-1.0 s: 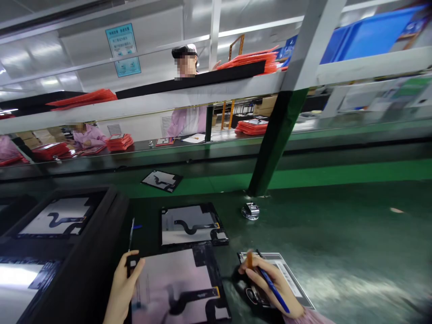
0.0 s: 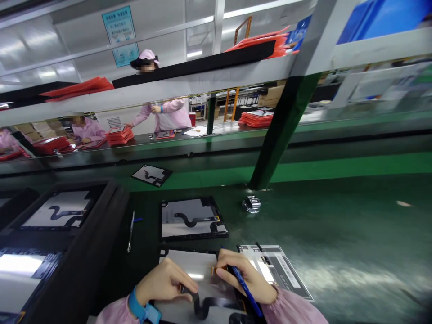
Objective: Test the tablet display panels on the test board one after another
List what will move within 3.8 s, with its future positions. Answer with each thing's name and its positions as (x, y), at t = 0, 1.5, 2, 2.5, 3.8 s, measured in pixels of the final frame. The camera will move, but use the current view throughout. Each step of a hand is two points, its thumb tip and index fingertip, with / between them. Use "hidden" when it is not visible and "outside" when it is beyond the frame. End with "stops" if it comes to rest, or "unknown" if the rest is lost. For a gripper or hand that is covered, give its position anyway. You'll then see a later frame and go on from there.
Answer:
tablet display panel with black ribbon cable: (199, 290) (199, 290) (199, 290) (204, 269) (198, 241)
blue pen: (246, 291) (233, 287) (277, 271) (277, 267) (241, 264)
orange test flex cable: (215, 269) hidden (232, 248) stops
left hand: (198, 297)/(202, 295) (210, 281)/(204, 290) unknown
right hand: (217, 269)/(217, 277) (214, 274)/(212, 275) (264, 256)/(257, 246) (263, 253)/(257, 242) (225, 254)/(239, 229)

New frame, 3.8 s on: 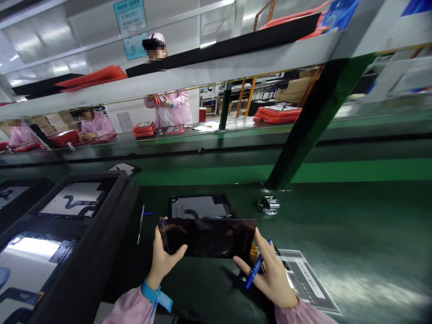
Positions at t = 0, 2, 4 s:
tablet display panel with black ribbon cable: (208, 238) (216, 279) (225, 276)
blue pen: (257, 265) (283, 249) (320, 285)
left hand: (182, 241)/(164, 219) (172, 265)/(177, 270) (185, 280)/(178, 260)
right hand: (239, 254)/(256, 229) (229, 223)/(215, 223) (292, 253)/(267, 240)

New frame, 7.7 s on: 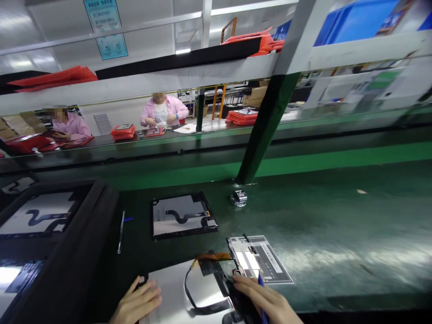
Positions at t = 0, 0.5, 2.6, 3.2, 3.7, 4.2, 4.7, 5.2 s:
tablet display panel with black ribbon cable: (189, 293) (196, 293) (175, 198) (180, 162) (164, 171) stops
tablet display panel with black ribbon cable: (182, 215) (182, 215) (182, 215) (182, 215) (186, 215) (192, 260) stops
blue pen: (262, 295) (259, 286) (224, 218) (194, 187) (223, 253) (221, 265) (226, 269) (228, 260)
orange test flex cable: (211, 257) (211, 257) (211, 257) (211, 257) (207, 255) (203, 253) (199, 259) (204, 251)
left hand: (149, 305)/(161, 298) (154, 277)/(166, 259) (170, 239)/(176, 230) (176, 238)/(176, 216) (180, 205)/(181, 200) (186, 277)/(185, 240) (180, 263)/(186, 262) (205, 255)/(199, 264)
right hand: (246, 302)/(232, 291) (226, 263)/(233, 285) (210, 203)/(202, 206) (216, 237)/(208, 223) (221, 266)/(208, 264) (207, 253)/(210, 247) (203, 267)/(213, 263) (205, 248)/(209, 249)

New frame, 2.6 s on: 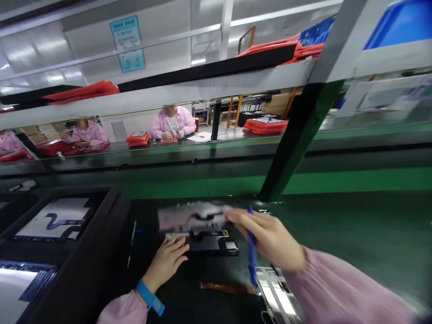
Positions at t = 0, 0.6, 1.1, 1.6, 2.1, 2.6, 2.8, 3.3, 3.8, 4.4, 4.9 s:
tablet display panel with black ribbon cable: (196, 218) (200, 175) (183, 185) stops
tablet display panel with black ribbon cable: (203, 241) (203, 241) (202, 232) (210, 288) (206, 289) stops
blue pen: (252, 245) (211, 200) (247, 284) (245, 299) (252, 307) (255, 296) (256, 299) (254, 303) (253, 304) (247, 309) (298, 298)
orange test flex cable: (227, 288) (227, 288) (225, 285) (223, 281) (219, 290) (226, 281) (226, 283) (225, 282) (226, 282) (237, 282) (249, 282)
left hand: (183, 256)/(190, 247) (190, 257)/(190, 231) (195, 219)/(195, 213) (201, 306)/(200, 261) (194, 289)/(201, 287) (226, 285)/(217, 294) (224, 284)/(212, 292) (223, 285)/(210, 290) (223, 286)/(210, 291) (223, 289)/(214, 294) outside/(186, 305)
right hand: (234, 225)/(222, 226) (238, 263)/(229, 244) (244, 300)/(228, 295) (228, 281)/(230, 274) (224, 300)/(234, 296) (226, 277)/(230, 277) (226, 278)/(230, 277) (224, 281)/(230, 280) (223, 282)/(228, 282) (219, 283)/(223, 286) (281, 277)/(277, 259)

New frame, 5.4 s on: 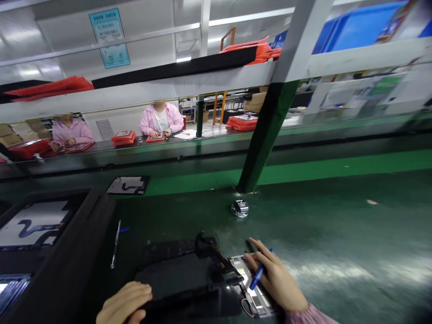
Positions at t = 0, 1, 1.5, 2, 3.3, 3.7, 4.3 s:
tablet display panel with black ribbon cable: (183, 268) (176, 244) (178, 244) (179, 269) hidden hidden hidden
blue pen: (260, 270) (214, 262) (214, 266) (248, 296) hidden (252, 280) (261, 287)
right hand: (248, 260)/(247, 261) (206, 252)/(219, 227) (203, 256)/(218, 225) (214, 260)/(219, 230) unknown

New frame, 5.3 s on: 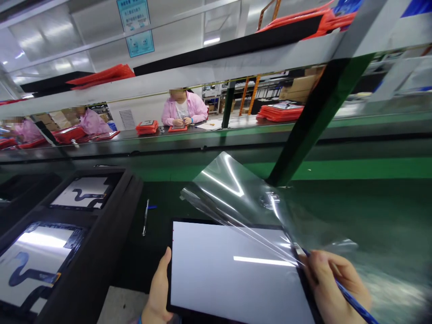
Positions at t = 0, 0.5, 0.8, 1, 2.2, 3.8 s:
tablet display panel with black ribbon cable: (236, 272) (231, 266) (228, 264) (224, 261) (208, 257) (200, 265)
blue pen: (309, 268) (316, 272) (332, 288) (276, 287) (307, 293) (294, 286)
left hand: (174, 246)/(190, 245) (189, 267)/(183, 249) (196, 275)/(182, 251) (197, 273)/(183, 249) unknown

